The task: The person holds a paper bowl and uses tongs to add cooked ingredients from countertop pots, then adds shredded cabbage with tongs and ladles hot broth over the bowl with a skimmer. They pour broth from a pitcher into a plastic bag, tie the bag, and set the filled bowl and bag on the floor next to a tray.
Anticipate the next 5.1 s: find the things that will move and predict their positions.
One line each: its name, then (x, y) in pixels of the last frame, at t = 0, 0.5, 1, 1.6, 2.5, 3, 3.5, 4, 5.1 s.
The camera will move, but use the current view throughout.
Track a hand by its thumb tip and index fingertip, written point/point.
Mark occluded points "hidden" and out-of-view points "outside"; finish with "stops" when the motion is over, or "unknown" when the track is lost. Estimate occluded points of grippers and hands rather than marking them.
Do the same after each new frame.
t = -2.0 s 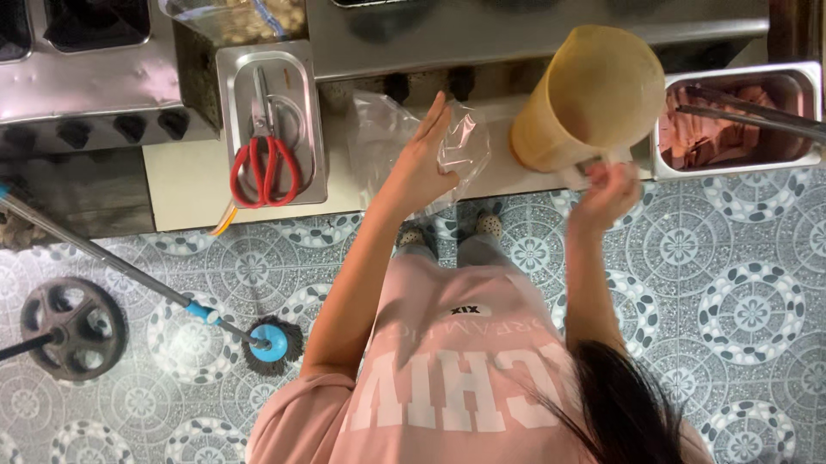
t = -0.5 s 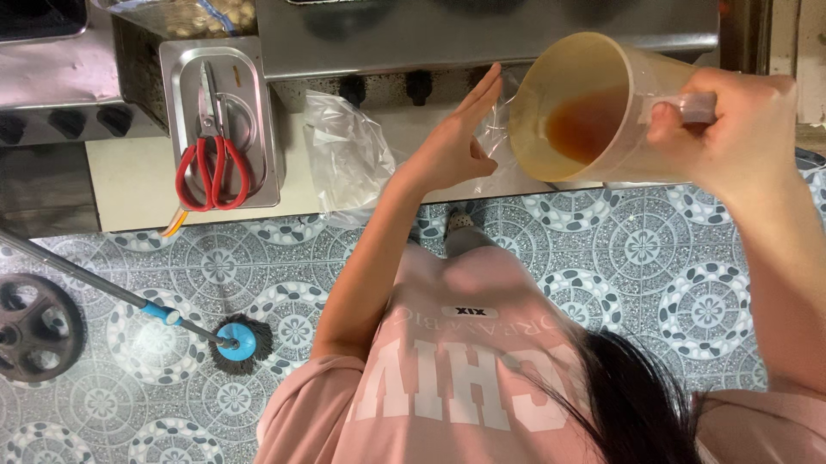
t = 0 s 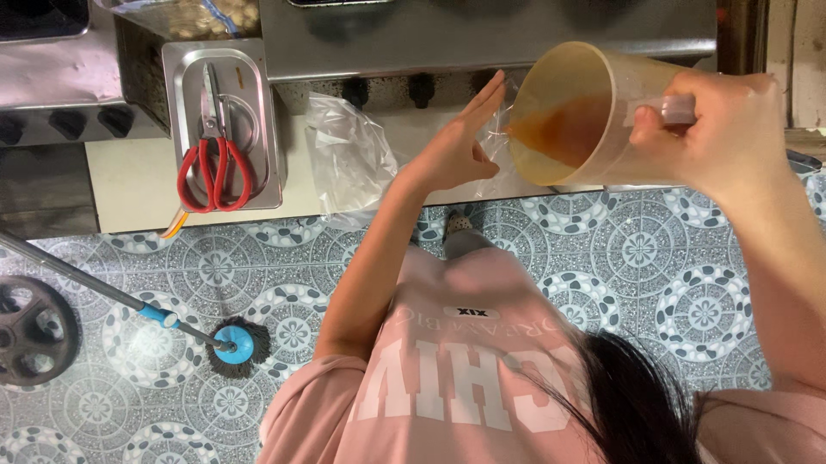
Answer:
yellow plastic pitcher: (601, 113) (599, 114) (596, 122) (597, 122) (603, 124) (609, 123) (607, 129) (602, 132) (599, 144)
small clear plastic broth bag: (493, 144) (494, 146) (493, 148) (492, 150) (487, 155) stops
right hand: (642, 116)/(673, 115) (637, 115)/(671, 112) (633, 116)/(670, 116) (626, 119)/(663, 112) (609, 126)/(646, 121) (607, 129)/(643, 128) (598, 130)/(641, 132) (594, 127)/(635, 126) (566, 131)/(613, 128)

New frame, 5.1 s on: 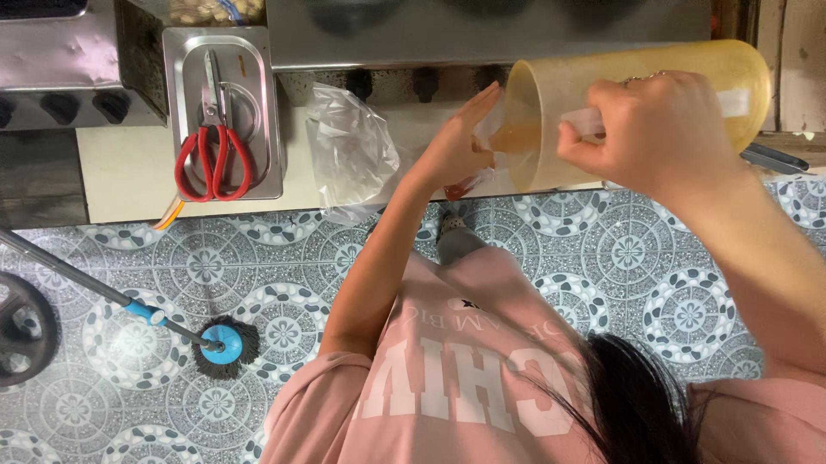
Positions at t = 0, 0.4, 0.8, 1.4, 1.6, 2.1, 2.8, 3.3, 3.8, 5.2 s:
yellow plastic pitcher: (632, 110) (627, 102) (614, 112) (576, 129) (543, 130) (522, 120) stops
small clear plastic broth bag: (481, 155) (479, 155) (474, 153) (474, 140) (468, 133) (421, 131) (407, 147) (408, 120) (421, 92) (381, 148)
left hand: (485, 160)/(499, 88) (484, 161)/(499, 88) (480, 156)/(487, 87) (458, 148)/(464, 93) (445, 147)/(452, 91) (404, 148)/(402, 93) (392, 149)/(406, 101) (431, 148)/(383, 83) (446, 125)/(433, 92) (396, 152)/(390, 136)
right hand: (568, 126)/(613, 125) (549, 135)/(599, 127) (574, 121)/(614, 124) (653, 160)/(636, 168) (602, 166)/(588, 178) (557, 178)/(563, 171) (404, 142)/(406, 121) (417, 101)/(424, 94) (405, 79)/(420, 82) (374, 156)/(382, 127)

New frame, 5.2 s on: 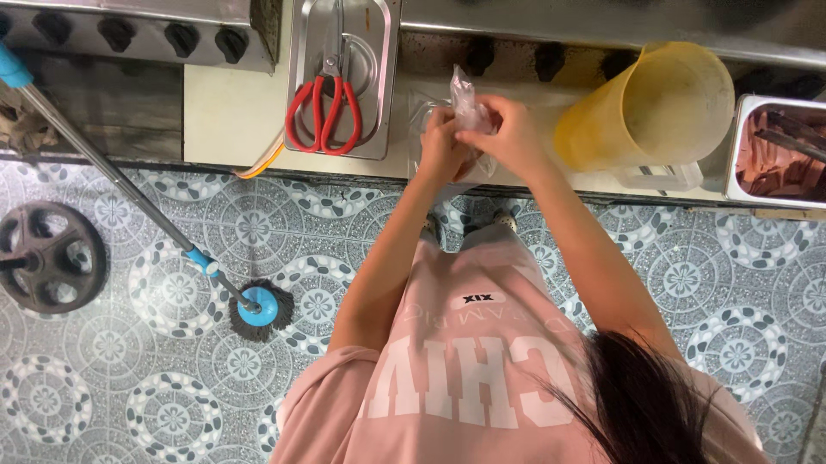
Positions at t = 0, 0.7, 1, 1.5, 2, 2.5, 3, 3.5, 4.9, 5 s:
small clear plastic broth bag: (467, 129) (458, 140) (461, 141) (476, 139) (472, 138) (466, 130) (466, 156) stops
left hand: (480, 135)/(477, 119) (469, 117)/(463, 112) (472, 121)/(465, 115) (470, 141)/(465, 110) (496, 142)/(482, 99) (482, 147)/(487, 119) (467, 140)/(467, 131) (458, 146)/(461, 140) (448, 141)/(452, 135) (450, 141)/(453, 136)
right hand: (461, 136)/(473, 107) (468, 128)/(468, 124) (473, 131)/(475, 119) (476, 124)/(482, 122) (483, 141)/(483, 118) (489, 165)/(468, 146) (471, 140)/(459, 127) (472, 133)/(482, 119) outside outside

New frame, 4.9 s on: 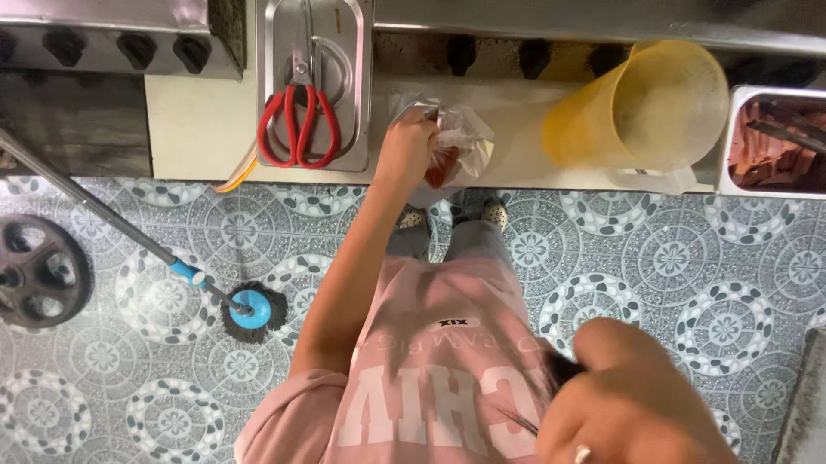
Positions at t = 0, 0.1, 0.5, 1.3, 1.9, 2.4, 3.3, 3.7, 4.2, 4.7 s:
left hand: (432, 138)/(436, 132) (434, 138)/(437, 133) (437, 145)/(442, 129) (424, 105)/(421, 134) (458, 142)/(438, 120) (463, 150)/(460, 120) (456, 152)/(459, 141) (450, 148)/(444, 138) (459, 132)/(453, 138) (425, 118)/(434, 123)
right hand: outside outside (445, 153)/(443, 111) (456, 135)/(452, 126) (463, 131)/(460, 124) (467, 135)/(458, 131) (459, 120)/(456, 109) (454, 157)/(453, 128) (457, 145)/(451, 124) (459, 147)/(461, 135)

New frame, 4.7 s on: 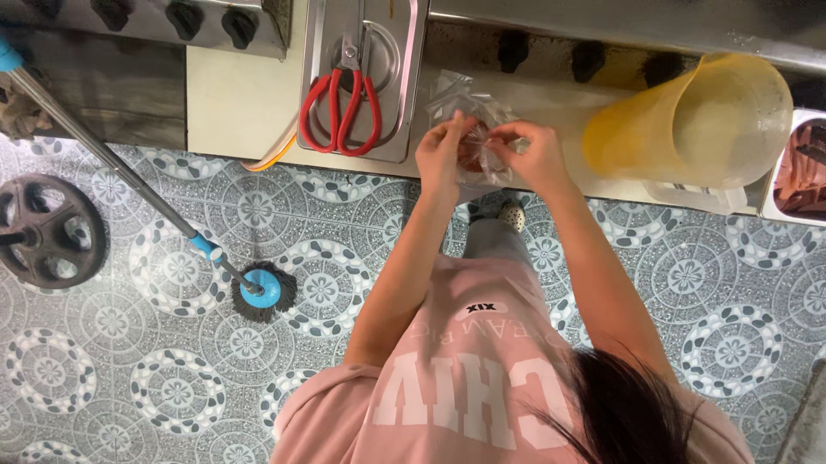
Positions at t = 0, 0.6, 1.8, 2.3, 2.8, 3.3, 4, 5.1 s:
small clear plastic broth bag: (478, 150) (491, 155) (708, 314) (677, 209) (652, 124) (605, 148) (622, 87) (527, 137)
yellow rubber band: hidden hidden (782, 131) (755, 115) (729, 101) (691, 98) (646, 94) hidden
left hand: (459, 113)/(467, 119) (487, 146)/(490, 125) (768, 228)/(804, 215) outside (669, 126)/(698, 99) (717, 43)/(723, 28) (654, 113)/(646, 106) (527, 133)/(533, 117)
right hand: (491, 145)/(494, 133) (493, 135)/(485, 135) (727, 72)/(732, 78) (492, 121)/(530, 85) (738, 100)/(749, 88) (576, 200)/(632, 124) (721, 97)/(709, 85) (548, 132)/(549, 121)

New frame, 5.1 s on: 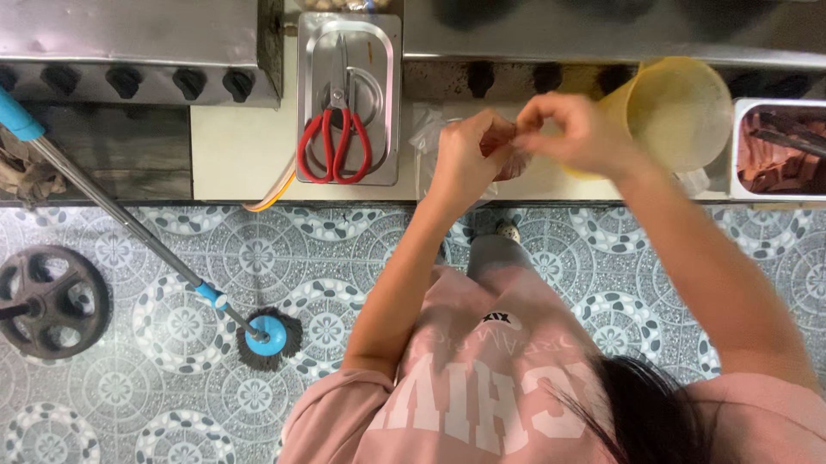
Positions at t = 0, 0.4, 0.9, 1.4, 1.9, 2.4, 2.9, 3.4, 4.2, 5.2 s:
small clear plastic broth bag: (507, 152) (481, 182) (483, 182) (478, 179) (477, 177) (561, 254) (734, 454) outside outside outside
larger clear plastic bag: (432, 142) (432, 142) (432, 142) (432, 142) (458, 155) (568, 215) (710, 410) outside outside outside
left hand: (506, 148)/(510, 133) (481, 180)/(481, 162) (479, 175)/(481, 165) (468, 173)/(471, 165) (462, 155)/(454, 136) (524, 217)/(516, 218) (708, 369)/(710, 359) outside outside outside
right hand: (525, 146)/(525, 136) (489, 180)/(487, 173) (496, 182)/(486, 172) (485, 172)/(484, 157) (491, 179)/(497, 174) (575, 267)/(585, 265) (729, 451)/(734, 456) outside outside outside

